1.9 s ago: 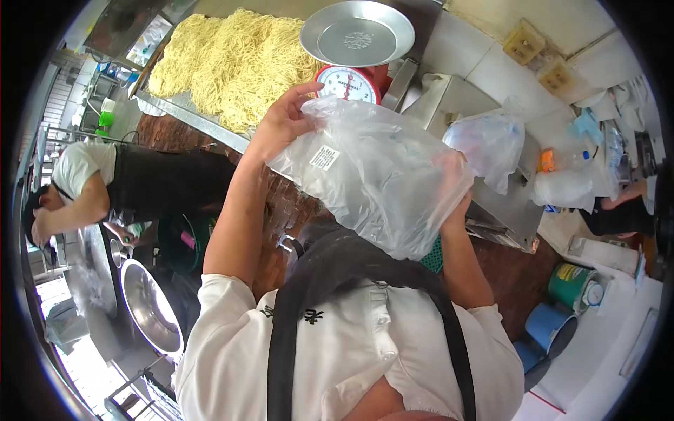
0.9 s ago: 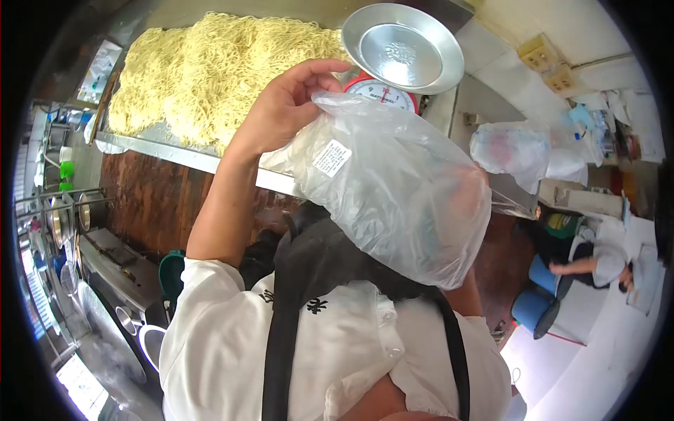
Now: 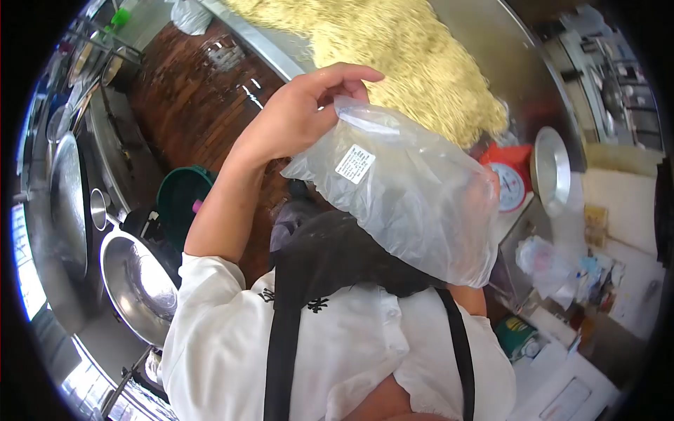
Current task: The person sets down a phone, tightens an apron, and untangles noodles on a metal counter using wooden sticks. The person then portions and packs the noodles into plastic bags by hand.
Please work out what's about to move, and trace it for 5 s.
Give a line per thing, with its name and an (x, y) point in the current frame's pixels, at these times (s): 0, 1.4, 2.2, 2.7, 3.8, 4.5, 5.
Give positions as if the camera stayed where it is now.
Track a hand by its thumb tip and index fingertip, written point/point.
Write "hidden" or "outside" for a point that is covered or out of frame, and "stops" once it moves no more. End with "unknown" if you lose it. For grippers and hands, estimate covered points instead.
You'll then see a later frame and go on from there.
clear plastic bag: (405, 189) outside outside outside outside outside outside
left hand: (353, 108)/(375, 79) (243, 1)/outside outside outside outside outside outside
right hand: (472, 171)/(464, 169) outside outside outside outside outside outside

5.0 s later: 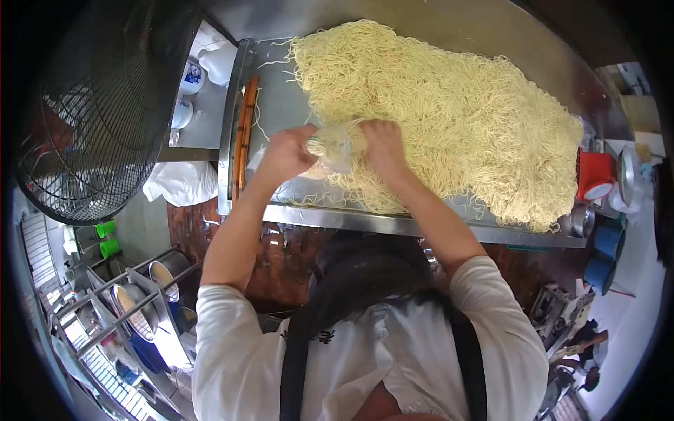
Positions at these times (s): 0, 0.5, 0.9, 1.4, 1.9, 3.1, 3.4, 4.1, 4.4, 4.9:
clear plastic bag: (330, 149) (305, 136) (306, 136) (328, 139) (341, 156) (315, 142) (337, 159) (336, 180) (327, 193) (296, 183)
bunch of yellow noodles: (350, 147) (409, 134) (327, 136) (326, 131) (355, 151) (330, 150) (343, 160) (339, 137) (338, 128) (299, 187)
left hand: (314, 157)/(320, 137) (290, 141)/(297, 122) (317, 168)/(310, 157) (354, 155)/(355, 146) (340, 166)/(340, 149) (324, 144)/(322, 144) (330, 138)/(326, 133) (339, 167)/(329, 152) (322, 169)/(319, 155) (290, 170)/(288, 154)
right hand: (370, 146)/(362, 127) (496, 117)/(499, 106) (366, 142)/(350, 139) (346, 163)/(331, 147) (368, 161)/(361, 132) (346, 147)/(339, 141) (336, 156)/(322, 147) (359, 155)/(342, 130) (343, 101)/(338, 100) (422, 67)/(427, 68)

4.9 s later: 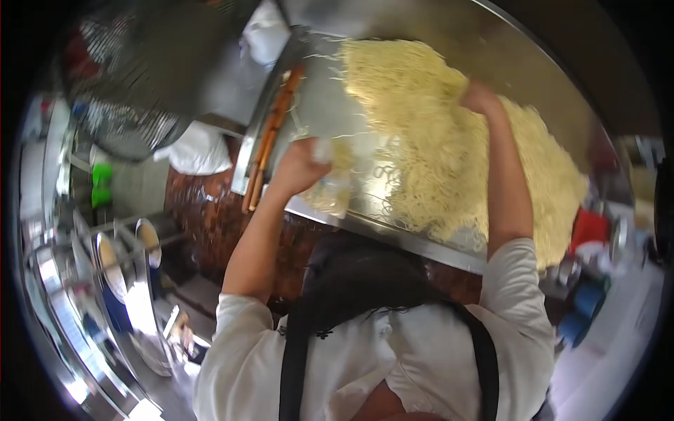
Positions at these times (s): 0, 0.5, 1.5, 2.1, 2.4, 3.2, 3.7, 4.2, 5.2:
clear plastic bag: (326, 177) (334, 172) (524, 290) (558, 270) (565, 259) (576, 274) stops
bunch of yellow noodles: (329, 181) (330, 168) (517, 281) (552, 264) (560, 255) (567, 271) (571, 272) stops
left hand: (325, 163)/(326, 147) (322, 153)/(328, 127) (544, 271)/(555, 254) (570, 257)/(576, 243) (579, 244)/(582, 232) (575, 263)/(581, 256) (582, 261)/(582, 257) (613, 279)/(618, 276) (616, 309)/(620, 302)
right hand: (463, 100)/(467, 102) (414, 136)/(412, 125) (489, 374)/(498, 367) (526, 361)/(533, 354) (543, 354)/(548, 348) (565, 349)/(570, 343) (591, 329)/(596, 321) (593, 327)/(596, 322) (603, 312)/(604, 306)

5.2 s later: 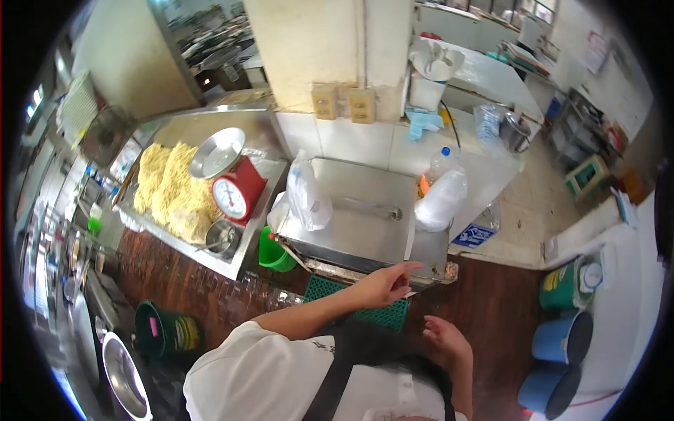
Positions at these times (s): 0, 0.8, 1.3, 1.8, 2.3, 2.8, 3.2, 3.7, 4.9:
left hand: (408, 291)/(419, 266) (234, 213)/(230, 202) (234, 185)/(234, 174) (240, 184)/(242, 174) (243, 190)/(246, 179) stops
right hand: (427, 331)/(430, 316) (296, 261)/(293, 248) (243, 216)/(244, 206) (238, 208)/(239, 199) stops

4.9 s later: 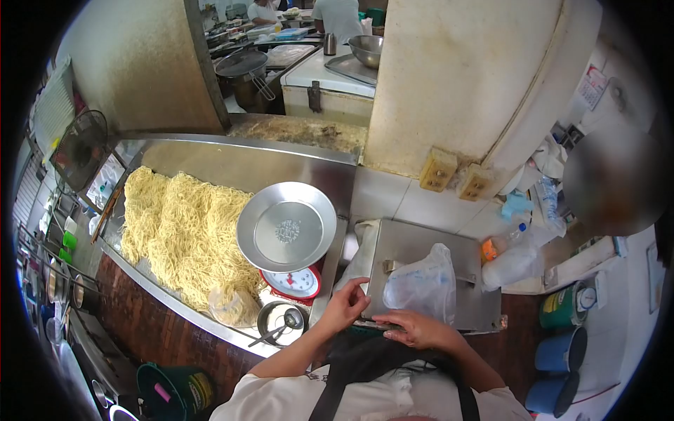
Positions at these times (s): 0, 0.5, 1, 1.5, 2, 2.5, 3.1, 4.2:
left hand: (369, 299)/(367, 279) (369, 301)/(369, 283) (370, 301)/(370, 283) (373, 301)/(372, 283) (376, 302)/(376, 284) (378, 304)/(378, 286) (108, 274)/(77, 113) unknown

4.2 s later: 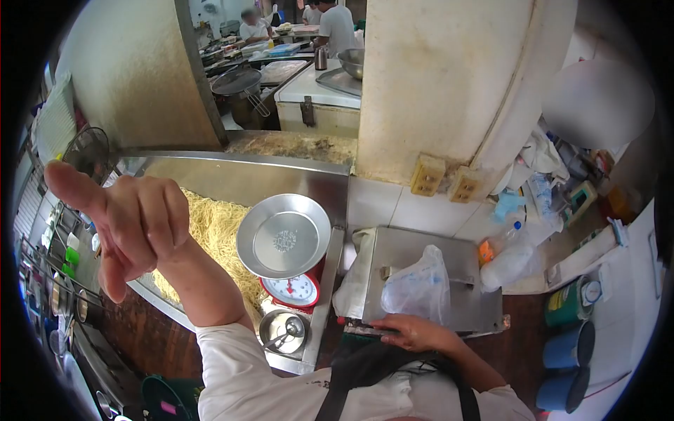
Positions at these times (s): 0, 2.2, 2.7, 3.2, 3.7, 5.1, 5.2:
left hand: (116, 310)/(59, 143) outside unknown
right hand: (382, 341)/(371, 326) (410, 351)/(399, 335) (501, 366)/(494, 354) (539, 355)/(533, 344) (548, 333)/(543, 323) (634, 206)/(639, 180) (632, 204)/(639, 180)

